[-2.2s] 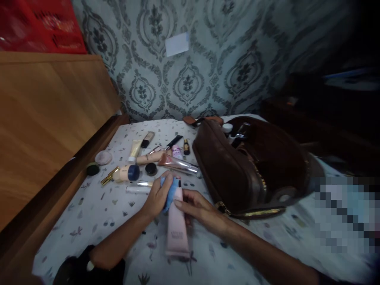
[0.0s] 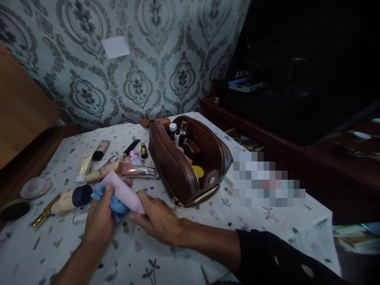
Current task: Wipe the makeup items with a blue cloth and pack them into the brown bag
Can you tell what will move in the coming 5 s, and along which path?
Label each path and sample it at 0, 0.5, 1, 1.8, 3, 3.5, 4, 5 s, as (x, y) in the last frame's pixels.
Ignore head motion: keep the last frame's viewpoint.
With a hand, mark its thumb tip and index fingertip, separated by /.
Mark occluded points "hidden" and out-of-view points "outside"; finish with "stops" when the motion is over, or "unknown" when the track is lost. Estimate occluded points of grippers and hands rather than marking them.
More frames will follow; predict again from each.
blue cloth: (113, 203) (109, 200) (126, 198) (133, 215) (170, 206) (186, 197) (183, 201) (184, 207)
pink tube with silver cap: (123, 193) (127, 198) (143, 184) (151, 198) (209, 186) (225, 179) (278, 149) (204, 146)
left hand: (109, 177)/(114, 179) (110, 182)/(114, 184) (146, 203)/(140, 185) (149, 217)/(146, 200) (182, 218)/(179, 193) (198, 212)/(192, 168) (180, 193)/(193, 174) (182, 192)/(191, 174)
right hand: (130, 217)/(134, 204) (126, 215)/(137, 213) (138, 190)/(137, 184) (149, 190)/(141, 194) unknown

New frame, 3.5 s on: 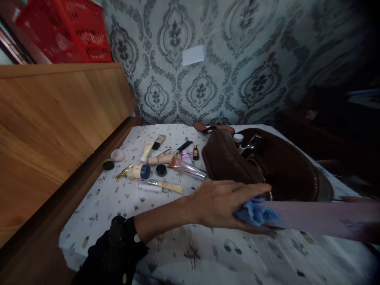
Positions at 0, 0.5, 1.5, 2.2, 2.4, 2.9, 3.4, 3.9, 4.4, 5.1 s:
blue cloth: (256, 213) (254, 215) (255, 221) (256, 222) (256, 221) (257, 220) (256, 219) (254, 219) (266, 190) (294, 159)
pink tube with silver cap: (324, 219) outside (287, 170) (282, 173) (286, 173) (286, 173) (286, 173) (293, 171) (286, 172) (284, 174)
brown leather makeup bag: (261, 168) (261, 168) (264, 171) (264, 173) (265, 173) (265, 173) (267, 176) (268, 178) (263, 180) (267, 181)
left hand: (272, 234)/(271, 188) (251, 206)/(272, 194) (252, 206)/(270, 194) (249, 203)/(269, 194) (247, 203)/(269, 193) (248, 202)/(271, 192) (253, 205)/(271, 194) (246, 203)/(273, 194) (257, 177)/(282, 176) (270, 150)/(281, 160)

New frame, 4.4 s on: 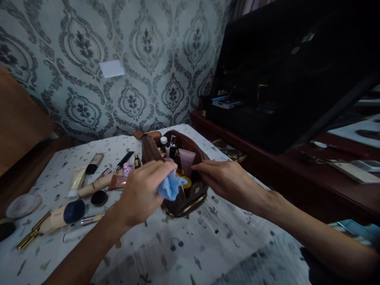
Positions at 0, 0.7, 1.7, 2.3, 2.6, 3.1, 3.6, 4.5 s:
blue cloth: (170, 185) (190, 150) (139, 146) (97, 161) (98, 160) (88, 170) (110, 203) (98, 202)
glass foundation bottle with black cap: (94, 163) (94, 163) (94, 163) (99, 155) (102, 157) (100, 163) (129, 193) (125, 205)
left hand: (163, 177)/(178, 170) (176, 147)/(185, 152) (134, 147)/(143, 140) (99, 161)/(95, 158) (101, 160)/(97, 158) (99, 161)/(99, 164) (115, 195)/(118, 190) (101, 191)/(101, 193)
right hand: (203, 171)/(191, 172) (205, 174)/(195, 176) (191, 160)/(191, 166) (186, 151)/(184, 149) (147, 211)/(132, 213) (115, 219)/(107, 215) (124, 194)/(124, 193) (112, 221)/(116, 216)

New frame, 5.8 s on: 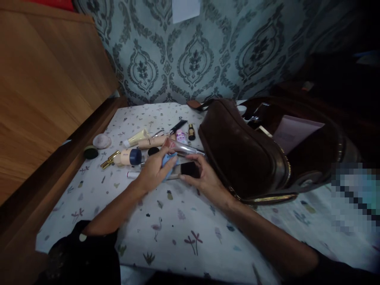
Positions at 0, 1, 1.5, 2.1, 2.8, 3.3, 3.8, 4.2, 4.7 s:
blue cloth: (169, 164) (162, 170) (161, 175) (171, 166) (171, 172) (174, 177) (169, 171) (173, 164) (182, 170)
glass foundation bottle with black cap: (183, 169) (177, 172) (185, 175) (184, 183) (189, 185) (190, 188) (186, 180) (186, 175) (188, 168)
left hand: (175, 158)/(175, 159) (174, 165)/(173, 167) (176, 173)/(173, 176) (175, 159)/(177, 162) (180, 159)/(178, 159) (185, 165)/(182, 164) (176, 158)/(174, 158) (174, 160)/(179, 152) (177, 171)/(193, 162)
right hand: (180, 175)/(186, 159) (179, 175)/(184, 156) (185, 164)/(184, 159) (178, 173)/(172, 160) (189, 160)/(178, 183) (186, 165)/(180, 157) (178, 187)/(173, 160) (179, 178)/(179, 162) (186, 170)/(184, 155)

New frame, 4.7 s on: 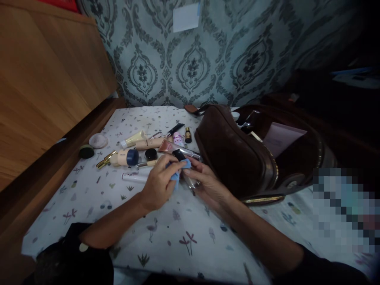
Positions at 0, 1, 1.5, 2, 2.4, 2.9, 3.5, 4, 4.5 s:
blue cloth: (179, 170) (182, 174) (165, 178) (165, 176) (182, 174) (179, 176) (175, 196) (174, 195) (170, 180)
glass foundation bottle with black cap: (185, 169) (189, 169) (183, 173) (184, 175) (183, 169) (187, 165) (189, 166) (190, 167) (185, 177)
left hand: (174, 171)/(190, 163) (183, 175)/(189, 177) (176, 156)/(179, 157) (175, 157)/(177, 158) (184, 174)/(190, 172) (182, 172)/(185, 172) (197, 186)/(194, 177) (192, 188)/(183, 179) (179, 164)/(174, 158)
right hand: (183, 170)/(181, 156) (188, 160)/(188, 162) (185, 166)/(179, 162) (184, 162)/(177, 163) (185, 165)/(185, 163) (189, 158)/(187, 161) (190, 158)/(182, 160) (188, 160)/(184, 156) (182, 167)/(178, 160)

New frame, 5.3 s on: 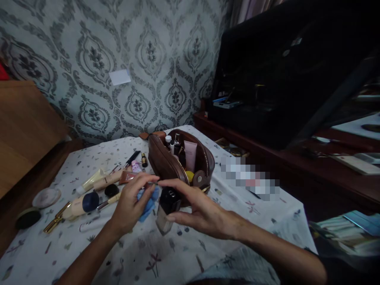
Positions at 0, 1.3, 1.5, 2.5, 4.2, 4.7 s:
blue cloth: (147, 202) (151, 195) (151, 195) (150, 195) (172, 165) (175, 178)
glass foundation bottle with black cap: (168, 210) (197, 163) (196, 165) hidden hidden hidden
left hand: (154, 185)/(159, 181) (175, 195)/(196, 182) (173, 196)/(196, 182) (175, 197)/(196, 183) (189, 170)/(185, 166) (185, 174)/(185, 175)
right hand: (166, 218)/(155, 184) (201, 169)/(193, 163) (200, 169)/(189, 163) (198, 163)/(193, 166) (208, 168)/(205, 171) (211, 172)/(204, 171)

